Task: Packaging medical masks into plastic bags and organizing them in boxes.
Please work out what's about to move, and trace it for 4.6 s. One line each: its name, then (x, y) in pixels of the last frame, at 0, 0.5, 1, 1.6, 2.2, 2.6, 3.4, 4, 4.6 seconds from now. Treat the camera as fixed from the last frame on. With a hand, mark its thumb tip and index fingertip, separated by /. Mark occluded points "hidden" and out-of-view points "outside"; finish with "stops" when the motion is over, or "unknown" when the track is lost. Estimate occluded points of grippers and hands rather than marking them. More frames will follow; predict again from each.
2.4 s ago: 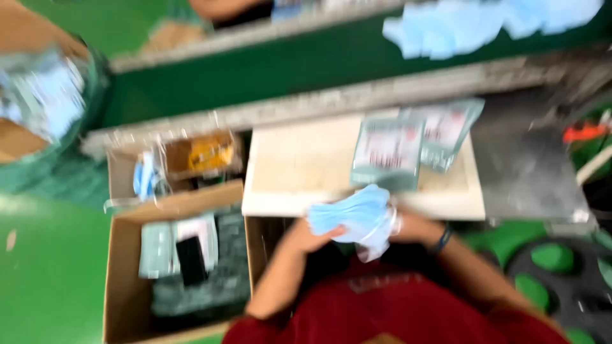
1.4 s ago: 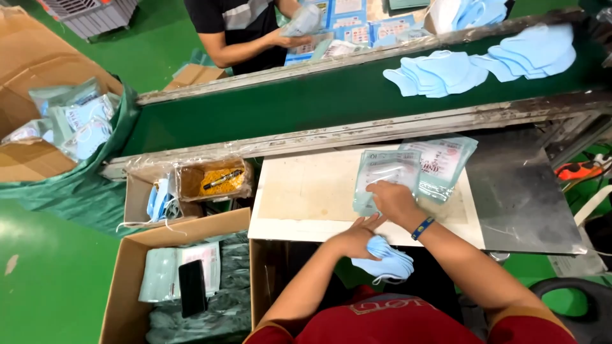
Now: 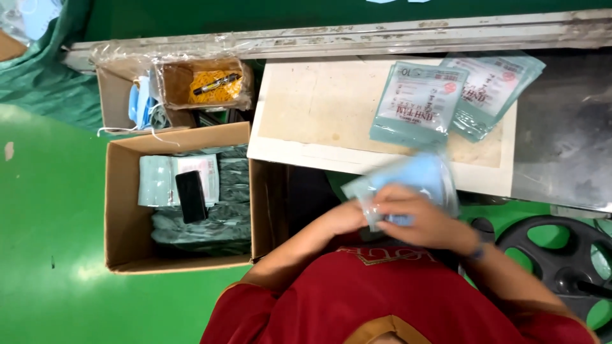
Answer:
stack of blue masks: (413, 183) (398, 212) (410, 212) (408, 203) (414, 208) outside hidden hidden hidden
printed plastic bag: (404, 189) (395, 205) (409, 207) (408, 198) (413, 201) outside hidden hidden hidden
left hand: (376, 200)/(393, 191) (376, 188)/(369, 171) (381, 200)/(376, 194) (393, 193)/(389, 187) (392, 193)/(383, 189) (200, 82)/(187, 64) (321, 130)/(315, 119) (346, 66)/(329, 44) (422, 12)/outside
right hand: (378, 217)/(365, 178) (402, 190)/(402, 187) (427, 186)/(426, 184) (419, 190)/(416, 183) (436, 184)/(439, 176) (496, 134)/(491, 139) (451, 144)/(446, 138) outside outside

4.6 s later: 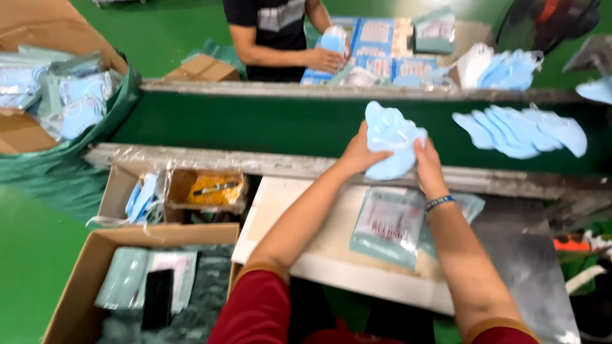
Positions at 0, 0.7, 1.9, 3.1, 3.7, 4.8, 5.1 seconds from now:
stack of blue masks: (392, 141) (336, 227) (352, 219) (364, 299) (345, 232) (378, 291) (368, 284)
printed plastic bag: (388, 226) (388, 226) (388, 226) (382, 222) (393, 222) (381, 289) (373, 285)
left hand: (387, 153)/(369, 123) (335, 244)/(320, 200) (342, 248)/(340, 205) (368, 307)/(364, 292) (351, 234)/(351, 229) (361, 289)/(368, 273) (365, 279)/(363, 263)
right hand: (414, 146)/(417, 136) (337, 250)/(338, 221) (348, 239)/(344, 230) (375, 243)/(369, 233) (357, 244)/(356, 223) (386, 285)/(382, 277) (379, 280)/(380, 278)

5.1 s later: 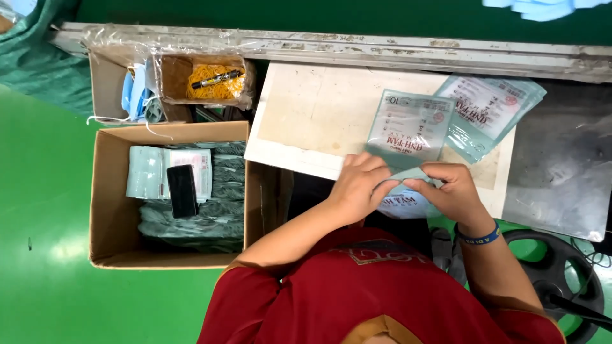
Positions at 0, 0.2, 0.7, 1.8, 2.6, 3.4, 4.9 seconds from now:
stack of blue masks: hidden hidden outside outside (366, 98) (360, 167) (364, 207)
printed plastic bag: (410, 127) (410, 127) (410, 127) (410, 127) (410, 127) (410, 127) (373, 116)
left hand: (395, 186)/(393, 168) (401, 188)/(395, 177) (390, 182)/(384, 178) outside (355, 118)/(351, 85) (361, 174)/(356, 136) (354, 207)/(368, 188)
right hand: (410, 185)/(411, 182) (415, 184)/(413, 178) (430, 180)/(426, 172) (466, 11)/outside (402, 117)/(405, 66) (364, 166)/(360, 147) (374, 149)/(373, 141)

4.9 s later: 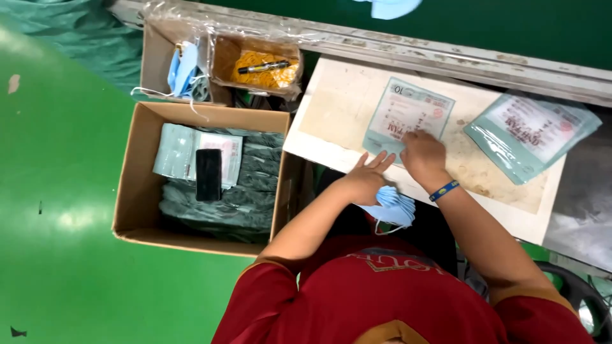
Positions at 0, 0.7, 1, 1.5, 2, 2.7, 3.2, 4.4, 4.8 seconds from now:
stack of blue masks: (390, 207) (372, 172) (382, 151) (410, 231) (419, 217) (430, 225) outside hidden hidden
printed plastic bag: (408, 119) (425, 139) (419, 136) (402, 229) (414, 211) (429, 215) outside hidden hidden
left hand: (379, 206)/(394, 190) (363, 172)/(369, 154) (379, 163)/(381, 151) (406, 242)/(412, 242) (399, 209)/(409, 195) (420, 206)/(413, 197) (255, 21)/(259, 16) (356, 134)/(343, 117) outside
right hand: (403, 152)/(403, 144) (395, 158)/(389, 148) (380, 168)/(384, 140) (395, 226)/(396, 180) (420, 203)/(418, 192) (461, 200)/(463, 193) (574, 141)/(564, 130) outside outside

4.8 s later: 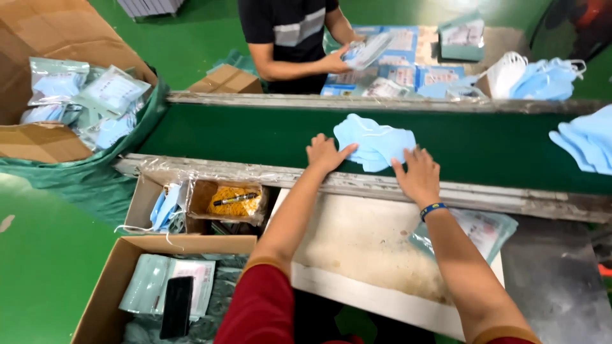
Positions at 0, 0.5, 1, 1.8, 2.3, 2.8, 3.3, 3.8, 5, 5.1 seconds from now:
stack of blue masks: (375, 142) (396, 174) (353, 251) (364, 273) (368, 285) (389, 270) (337, 287) (393, 330) (363, 269) (372, 258)
printed plastic bag: (473, 234) (473, 234) (473, 234) (473, 234) (473, 234) (473, 234) (453, 240) (421, 245) (424, 266) (415, 271)
pile of printed plastic bags: (474, 236) (474, 236) (474, 236) (474, 236) (474, 236) (474, 236) (454, 241) (444, 243) (427, 248) (427, 248)
left hand: (358, 149)/(333, 144) (392, 194)/(386, 162) (353, 282)/(341, 234) (356, 289)/(353, 255) (362, 289)/(362, 263) (366, 294)/(358, 248) (334, 297)/(339, 274) (388, 334)/(390, 317) (364, 266)/(365, 254) (368, 262)/(367, 255)
right hand: (392, 162)/(405, 149) (415, 177)/(414, 163) (356, 270)/(356, 243) (371, 301)/(369, 257) (375, 289)/(375, 271) (376, 282)/(377, 264) (440, 270)/(442, 265) (423, 272)/(421, 258) (378, 271)/(381, 251) (363, 281)/(374, 251)

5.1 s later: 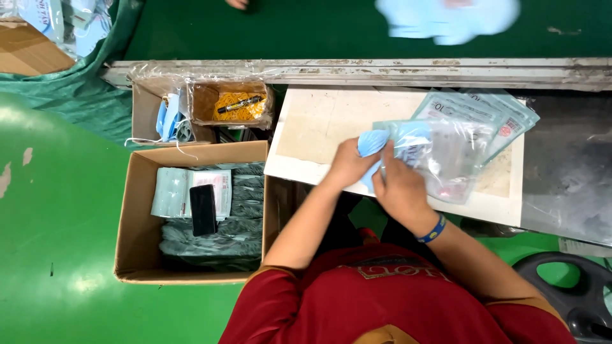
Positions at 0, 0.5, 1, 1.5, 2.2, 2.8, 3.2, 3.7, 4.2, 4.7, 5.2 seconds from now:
stack of blue masks: (387, 150) (406, 178) (411, 228) (410, 220) (417, 224) (400, 197) hidden hidden hidden hidden hidden
printed plastic bag: (436, 158) (400, 182) (405, 223) (410, 208) (417, 215) (400, 189) hidden hidden hidden hidden hidden
stack of blue masks: hidden hidden hidden hidden hidden hidden hidden outside outside (437, 7) (469, 15)
left hand: (383, 154)/(381, 147) (385, 191)/(395, 189) (391, 233)/(392, 226) (400, 200)/(395, 175) (399, 210)/(393, 205) (374, 172)/(377, 168) (253, 83)/(246, 69) (336, 139)/(330, 124) (330, 150)/(323, 135) (398, 43)/(370, 36) (451, 31)/outside
right hand: (377, 173)/(390, 141) (371, 221)/(364, 191) (412, 225)/(401, 207) (415, 202)/(422, 207) (427, 210)/(430, 209) (466, 162)/(458, 163) (424, 170)/(424, 172) (422, 162)/(422, 160) (538, 22)/(560, 7) (445, 33)/(464, 20) (511, 1)/outside

